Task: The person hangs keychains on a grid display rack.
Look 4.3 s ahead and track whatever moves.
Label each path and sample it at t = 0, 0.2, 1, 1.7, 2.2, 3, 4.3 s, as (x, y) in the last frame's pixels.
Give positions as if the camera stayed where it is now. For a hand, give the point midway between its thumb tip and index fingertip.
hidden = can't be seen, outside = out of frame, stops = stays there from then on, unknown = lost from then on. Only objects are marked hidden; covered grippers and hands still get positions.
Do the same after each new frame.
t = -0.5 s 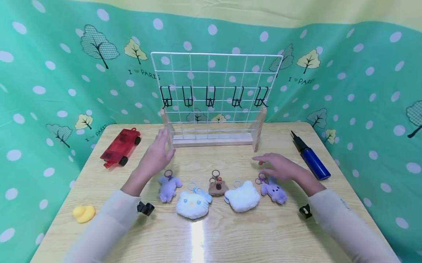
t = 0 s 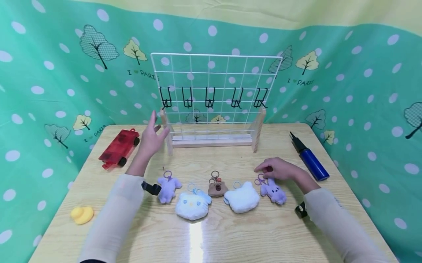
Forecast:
purple bunny plush keychain: (274, 192) (274, 192) (274, 192) (274, 193) (267, 178) (263, 155) (264, 132)
left hand: (158, 118) (160, 113) stops
right hand: (257, 175) (258, 176) (258, 176) (263, 175) (267, 159) (269, 142) (270, 112)

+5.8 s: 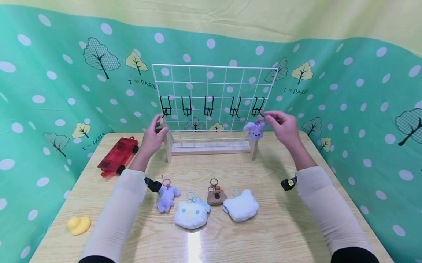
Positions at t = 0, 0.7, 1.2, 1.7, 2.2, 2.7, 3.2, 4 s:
right hand: (264, 115) (263, 130) (253, 149) (246, 163) (240, 176) (235, 187) (234, 191) (234, 192)

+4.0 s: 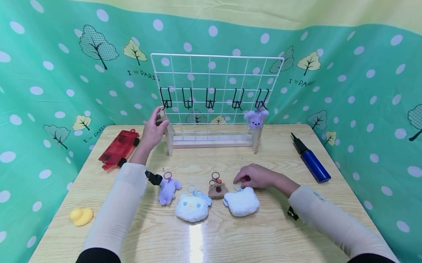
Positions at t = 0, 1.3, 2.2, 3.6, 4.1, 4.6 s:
plain white cat-head plush keychain: (242, 202) (242, 202) (243, 193) (239, 158) (238, 147) (239, 140)
right hand: (235, 187) (239, 184) (242, 170) (243, 142) (242, 129) (243, 120)

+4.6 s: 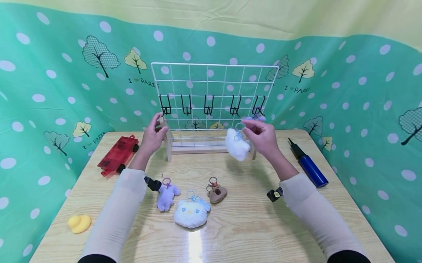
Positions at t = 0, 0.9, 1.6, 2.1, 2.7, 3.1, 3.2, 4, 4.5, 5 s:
plain white cat-head plush keychain: (237, 145) (233, 137) (232, 135) stops
right hand: (241, 125) (240, 119) (239, 117) (240, 118) (244, 129) (238, 141) (236, 143) (219, 164) (212, 177) (210, 180)

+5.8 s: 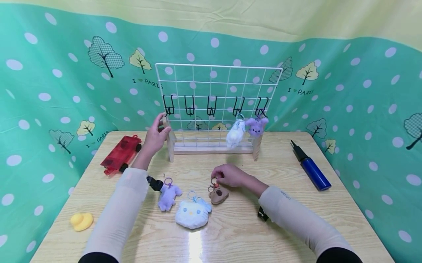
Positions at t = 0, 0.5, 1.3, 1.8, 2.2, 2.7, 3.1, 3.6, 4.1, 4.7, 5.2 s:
brown capybara plush keychain: (219, 194) (219, 194) (219, 191) (216, 171) (216, 168) (216, 163) (216, 160) (213, 149) (213, 140) (212, 134) (211, 134)
right hand: (212, 181) (214, 182) (214, 174) (215, 163) (217, 159) (217, 153) (216, 145) (213, 133) (213, 123) (213, 118) (213, 119)

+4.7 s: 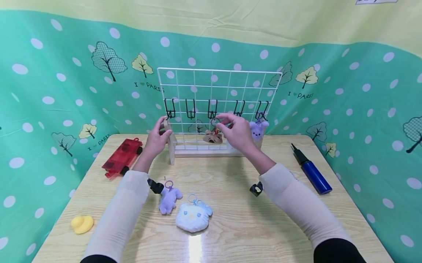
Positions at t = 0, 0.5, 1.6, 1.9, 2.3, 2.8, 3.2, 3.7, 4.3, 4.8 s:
right hand: (213, 120) (214, 122) (209, 141) (204, 150) (200, 161) (194, 176) (189, 189) (188, 198) (189, 198) (193, 197)

